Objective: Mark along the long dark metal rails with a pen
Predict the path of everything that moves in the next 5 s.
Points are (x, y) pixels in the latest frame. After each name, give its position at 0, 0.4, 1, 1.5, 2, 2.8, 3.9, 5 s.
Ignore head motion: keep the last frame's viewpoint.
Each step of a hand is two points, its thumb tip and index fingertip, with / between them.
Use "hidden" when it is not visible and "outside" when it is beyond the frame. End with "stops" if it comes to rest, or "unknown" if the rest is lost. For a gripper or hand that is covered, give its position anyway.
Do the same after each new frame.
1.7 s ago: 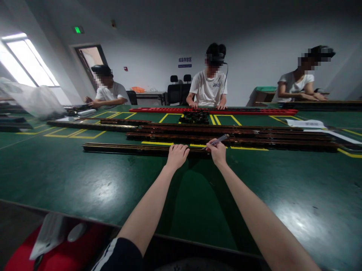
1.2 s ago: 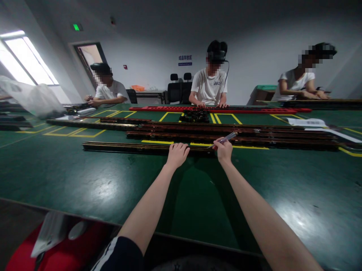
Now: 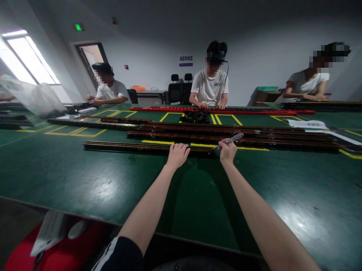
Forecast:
bundle of long dark metal rails: (149, 149) (149, 149) (149, 149) (149, 149) (149, 149) (150, 149) (162, 150) (163, 150)
pen: (231, 141) (229, 141) (234, 142) (237, 143) (234, 140) (204, 150) (210, 148) (205, 149)
right hand: (219, 142)/(220, 143) (218, 142)/(219, 144) (223, 143)/(224, 143) (226, 143)/(227, 144) (221, 140)/(221, 142) (196, 150)/(200, 150) (210, 154)/(206, 148) (195, 151)/(202, 149)

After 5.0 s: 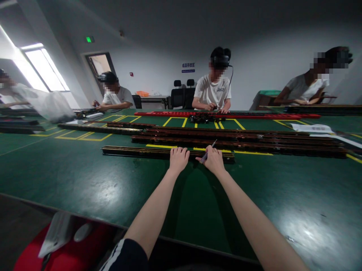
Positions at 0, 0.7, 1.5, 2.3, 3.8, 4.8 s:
bundle of long dark metal rails: (166, 154) (173, 154) (178, 155) (190, 156) (195, 156) (203, 156)
right hand: (197, 155)/(205, 153) (206, 158)/(205, 152) (200, 157)/(202, 155) (210, 159)/(205, 153) stops

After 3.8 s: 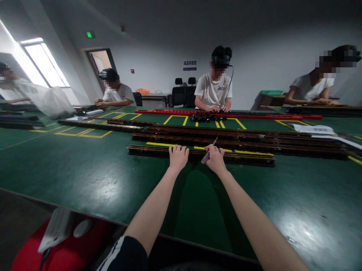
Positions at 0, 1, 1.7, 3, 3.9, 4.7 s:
bundle of long dark metal rails: (196, 154) (204, 155) (204, 156) (213, 157) (222, 157) (228, 159)

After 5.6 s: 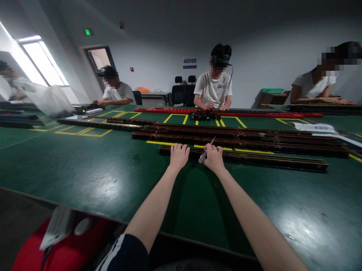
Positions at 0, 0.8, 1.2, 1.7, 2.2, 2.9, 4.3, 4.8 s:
bundle of long dark metal rails: (230, 157) (238, 159) (239, 158) (243, 159) (247, 160) (246, 159) (229, 157) (230, 158)
pen: (206, 152) (208, 151) (206, 152) (204, 153) (208, 153) (208, 152) (199, 134) (195, 137)
left hand: (188, 148)/(188, 146) (187, 147)/(185, 146) (176, 145)/(172, 142) (173, 145)/(174, 142) (177, 145)/(180, 146) (177, 146)/(180, 147) (179, 148)/(181, 146) (182, 159)/(182, 149)
right hand: (205, 156)/(204, 151) (209, 155)/(205, 151) (204, 156)/(203, 152) (206, 156)/(202, 152) (209, 156)/(205, 153) (207, 157)/(205, 153) (191, 132)/(190, 141) (186, 138)/(185, 143)

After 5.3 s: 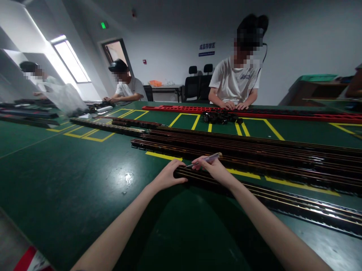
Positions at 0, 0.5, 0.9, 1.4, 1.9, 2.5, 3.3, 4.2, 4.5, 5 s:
pen: (206, 160) (210, 158) (208, 159) (205, 161) (208, 159) (209, 160) (217, 160) stops
left hand: (186, 179)/(187, 168) (185, 178)/(187, 168) (185, 179)/(187, 168) (185, 179)/(186, 168) (185, 179)/(187, 168) (186, 178)/(186, 168) (186, 177)/(191, 168) (182, 174)/(190, 166) (181, 173)/(189, 165) (177, 171)/(189, 165)
right hand: (195, 159)/(193, 165) (199, 155)/(196, 164) (196, 157)/(193, 164) (194, 160)/(192, 165) (196, 158)/(194, 166) (196, 158)/(195, 166) (204, 158)/(202, 166) (202, 160)/(201, 165) (202, 160)/(200, 165) (204, 158)/(203, 165)

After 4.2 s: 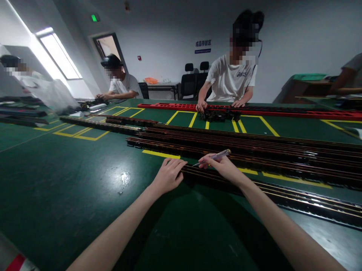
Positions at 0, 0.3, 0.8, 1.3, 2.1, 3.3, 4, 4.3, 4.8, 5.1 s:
bundle of long dark metal rails: (256, 190) (256, 191) (255, 191) (255, 192) (254, 191) (248, 188) (247, 187) (247, 187) (243, 186) (239, 184)
right hand: (201, 157)/(199, 163) (201, 157)/(199, 162) (202, 155)/(201, 162) (205, 153)/(203, 162) stops

